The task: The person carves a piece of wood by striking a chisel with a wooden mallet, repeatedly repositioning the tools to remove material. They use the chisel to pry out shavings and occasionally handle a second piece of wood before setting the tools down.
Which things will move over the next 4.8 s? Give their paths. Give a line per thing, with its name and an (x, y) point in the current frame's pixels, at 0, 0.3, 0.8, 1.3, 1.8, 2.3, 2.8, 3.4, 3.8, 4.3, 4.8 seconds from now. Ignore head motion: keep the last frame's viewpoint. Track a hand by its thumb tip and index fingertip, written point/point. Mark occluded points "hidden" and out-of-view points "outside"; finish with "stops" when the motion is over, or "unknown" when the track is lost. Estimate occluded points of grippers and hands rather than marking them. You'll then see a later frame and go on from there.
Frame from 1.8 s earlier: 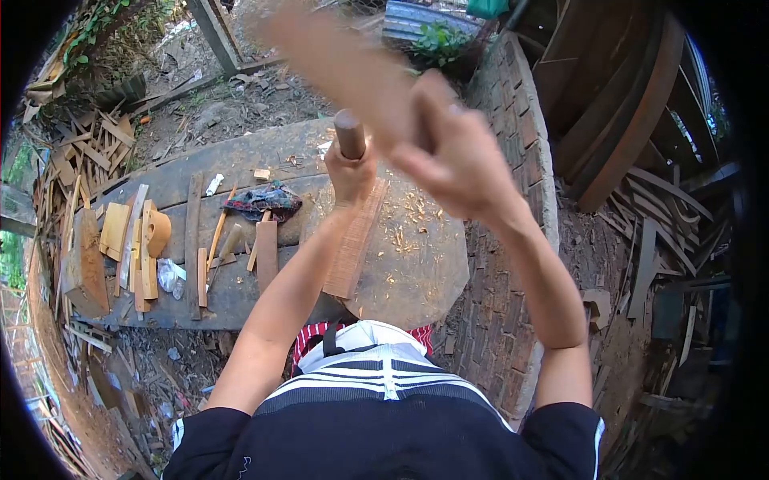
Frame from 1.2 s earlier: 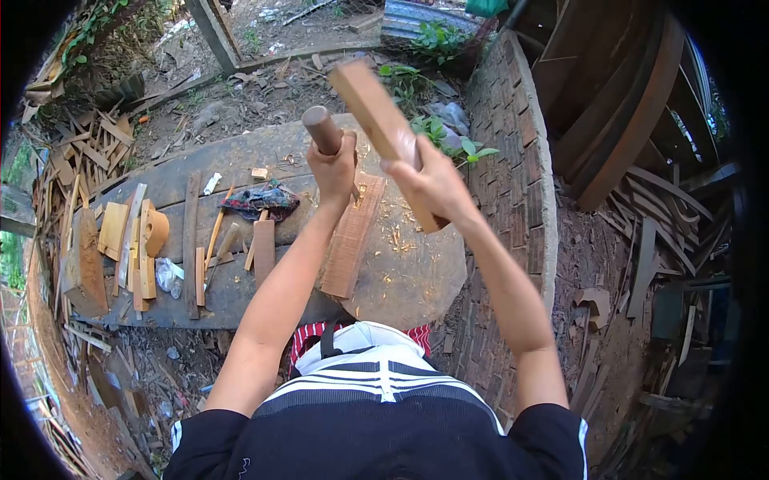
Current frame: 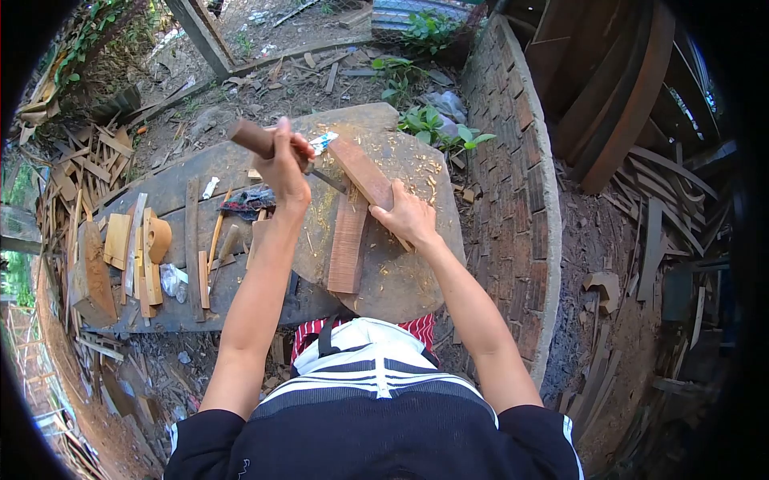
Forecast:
chisel with round wooden handle: (288, 158) (303, 155) (317, 157) (368, 167) (394, 183) (394, 189) (281, 154) (305, 144) (338, 143) (390, 190) (392, 189)
long wooden block mallet: (373, 186) (374, 186) (372, 186) (578, 161) (460, 176) (494, 187) (474, 210) (459, 218) (449, 219) (510, 194) (532, 180)
left hand: (285, 119)/(285, 132) (311, 122)/(310, 136) (334, 125)/(328, 138) (393, 146)/(381, 141) (427, 176)/(422, 165) (419, 183)/(416, 172) (282, 116)/(280, 132) (313, 111)/(315, 125) (362, 114)/(365, 116) (435, 195)/(419, 177) (435, 197)/(423, 185)
right hand: (376, 211)/(397, 182) (376, 211)/(396, 186) (377, 211)/(397, 186) (531, 179)/(525, 142) (454, 224)/(476, 196) (469, 229)/(484, 203) (459, 235)/(468, 221) (445, 242)/(457, 228) (436, 245)/(449, 233) (483, 232)/(499, 214) (463, 250)/(491, 214)

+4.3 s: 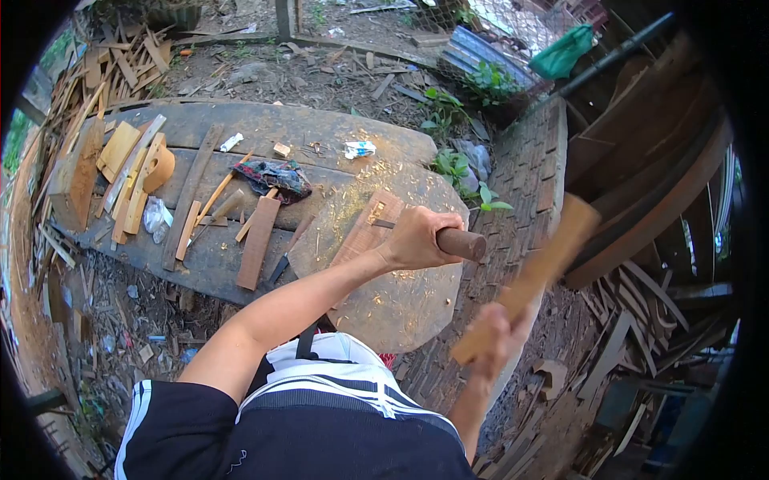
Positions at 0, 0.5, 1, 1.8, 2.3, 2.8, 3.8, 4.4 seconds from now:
chisel with round wooden handle: (427, 235) (427, 234) (424, 236) (403, 244) (320, 140) (342, 240) (426, 238) (428, 250)
long wooden block mallet: (529, 282) (559, 284) (488, 274) (469, 285) (478, 290) (458, 286) (507, 280) (487, 290)
reddish wooden plank with carved slot: (363, 239) (363, 239) (363, 239) (334, 225) (339, 230) (359, 246) (345, 248) (345, 248)
left hand: (465, 257)/(457, 235) (464, 257)/(457, 242) (464, 258)/(459, 245) (429, 277)/(427, 265) (354, 126)/(353, 132) (379, 253)/(378, 221) (456, 253)/(458, 235) (462, 276)/(461, 256)
right hand: (495, 307)/(510, 294) (481, 320)/(511, 295) (463, 304)/(488, 287) (435, 318)/(458, 301) (447, 316)/(472, 303) (434, 311)/(455, 300) (468, 309)/(492, 295) (447, 329)/(486, 308)

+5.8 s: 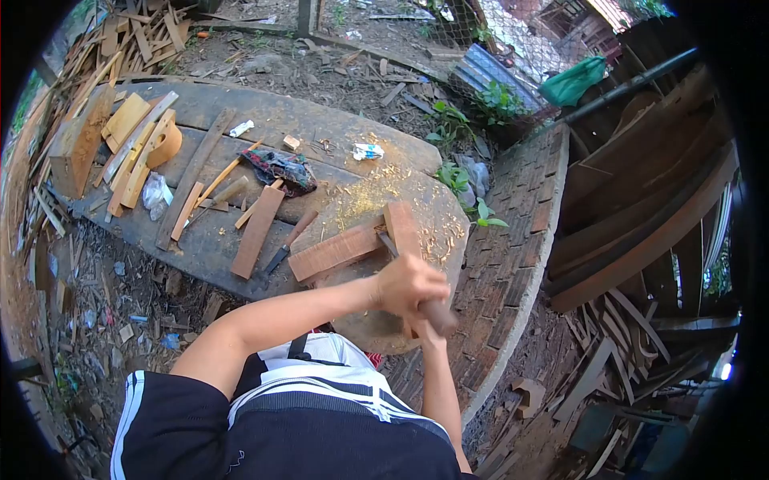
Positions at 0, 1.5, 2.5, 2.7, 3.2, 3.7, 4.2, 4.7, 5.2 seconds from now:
chisel with round wooden handle: (415, 283) (408, 214) (435, 242) (434, 247) (414, 287) (382, 201) (378, 184) (403, 195) (393, 182)
long wooden block mallet: (410, 264) (470, 264) (525, 297) (488, 292) (457, 279) (410, 265) stops
left hand: (430, 318)/(438, 298) (439, 210)/(429, 210) (463, 257)/(463, 244) (465, 266)/(464, 253) (432, 308)/(431, 298) (407, 187)/(400, 200) (403, 171)/(397, 182) (431, 193)/(417, 195) (420, 176)/(407, 185)
right hand: (400, 302)/(419, 286) (450, 282)/(463, 277) (473, 324)/(508, 311) (450, 325)/(483, 313) (442, 302)/(460, 292) (401, 289)/(426, 286) stops

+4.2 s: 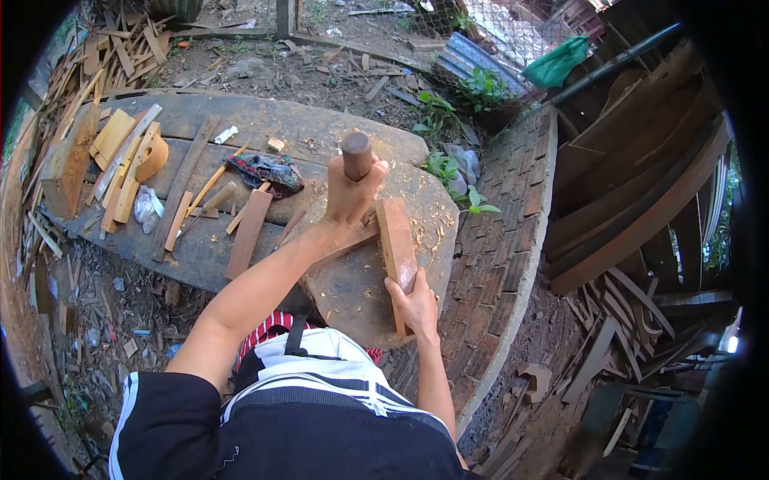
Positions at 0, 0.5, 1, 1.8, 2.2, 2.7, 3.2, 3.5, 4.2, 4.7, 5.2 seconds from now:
chisel with round wooden handle: (358, 178) (384, 187) (373, 175) (372, 176) (381, 175) (392, 190) (416, 216) (417, 224) (402, 254) (406, 264) (404, 254)
long wooden block mallet: (399, 262) (399, 262) (398, 260) (398, 262) (399, 262) (515, 233) (530, 253) (550, 307) (402, 251) stops
left hand: (382, 163)/(377, 174) (412, 182)/(398, 186) (400, 167)/(387, 177) (398, 169)/(387, 178) (408, 174)/(397, 179) (422, 189)/(411, 188) (444, 229)/(437, 215) (446, 240)/(440, 220) (427, 277)/(426, 260) (430, 293)/(426, 274) (424, 272)/(425, 257)
right hand: (389, 282)/(417, 272) (388, 282)/(416, 272) (388, 282)/(415, 276) (387, 282)/(414, 277) (388, 283)/(413, 278) (458, 266)/(480, 250) (473, 298)/(498, 274) (473, 333)/(504, 303) (397, 285)/(414, 276) (394, 289)/(411, 270) (394, 280)/(409, 265)

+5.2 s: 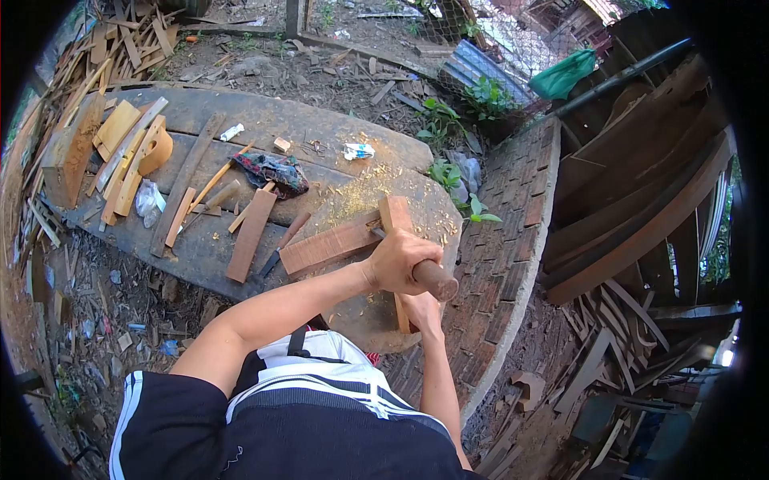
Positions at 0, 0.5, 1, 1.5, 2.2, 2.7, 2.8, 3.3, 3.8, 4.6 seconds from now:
chisel with round wooden handle: (411, 262) (422, 248) (426, 248) (423, 244) (381, 289) (370, 157) (372, 161) (394, 188) (409, 202) (432, 238)
long wooden block mallet: (402, 260) (478, 256) (560, 358) (478, 303) (400, 251) (415, 257) (418, 258) (418, 263) (585, 298) (559, 307)
left hand: (430, 280)/(431, 266) (444, 268)/(445, 253) (447, 267)/(448, 254) (447, 263)/(447, 249) (397, 322)/(392, 317) (397, 136)/(387, 145) (398, 143)/(389, 150) (424, 179)/(413, 182) (438, 209)/(437, 194) (454, 256)/(451, 241)
right hand: (396, 286)/(411, 272) (465, 278)/(476, 271) (494, 363)/(519, 333) (452, 326)/(472, 311) (391, 280)/(421, 261) (400, 273)/(419, 265) (406, 273)/(425, 267) (405, 280)/(423, 276) (512, 301)/(527, 281) (483, 328)/(513, 302)

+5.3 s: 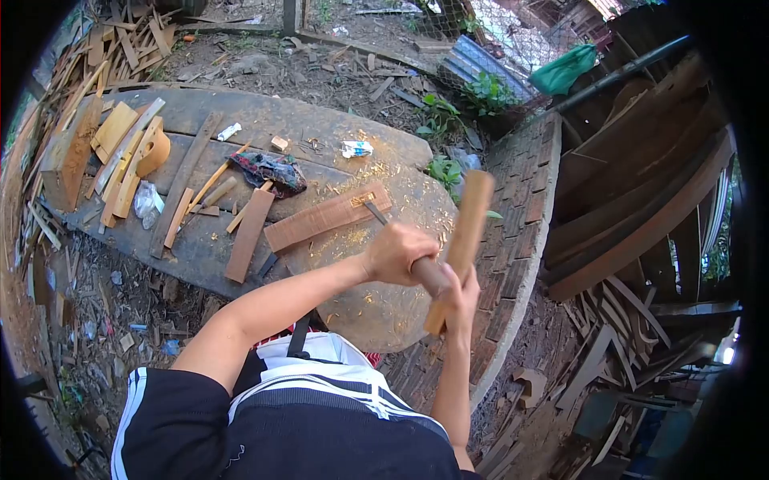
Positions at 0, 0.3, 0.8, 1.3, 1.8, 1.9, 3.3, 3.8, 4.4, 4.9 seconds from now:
chisel with round wooden handle: (406, 248) (381, 270) (344, 212) (366, 180) (361, 173) (347, 176) (388, 168) (404, 179) (407, 183) (321, 180)
long wooden block mallet: (461, 251) (398, 227) (410, 267) (414, 274) (413, 272) (413, 272) (453, 246) (516, 143) (486, 183) (393, 267)
reddish wooden plank with carved slot: (328, 217) (322, 223) (333, 234) stops
left hand: (426, 272)/(426, 258) (400, 296)/(395, 288) (379, 202)/(366, 211) (395, 159)/(382, 171) (380, 142)/(374, 151) (351, 127)/(355, 139) (415, 147)/(407, 147) (434, 167)/(423, 160) (433, 172)/(427, 159) (315, 148)/(309, 148)
right hand: (445, 268)/(451, 258) (392, 248)/(417, 239) (403, 287)/(427, 275) (400, 295)/(425, 292) (400, 290)/(427, 288) (401, 290)/(427, 287) (437, 265)/(450, 254) (513, 195)/(522, 176) (480, 210)/(489, 196) (383, 286)/(407, 277)

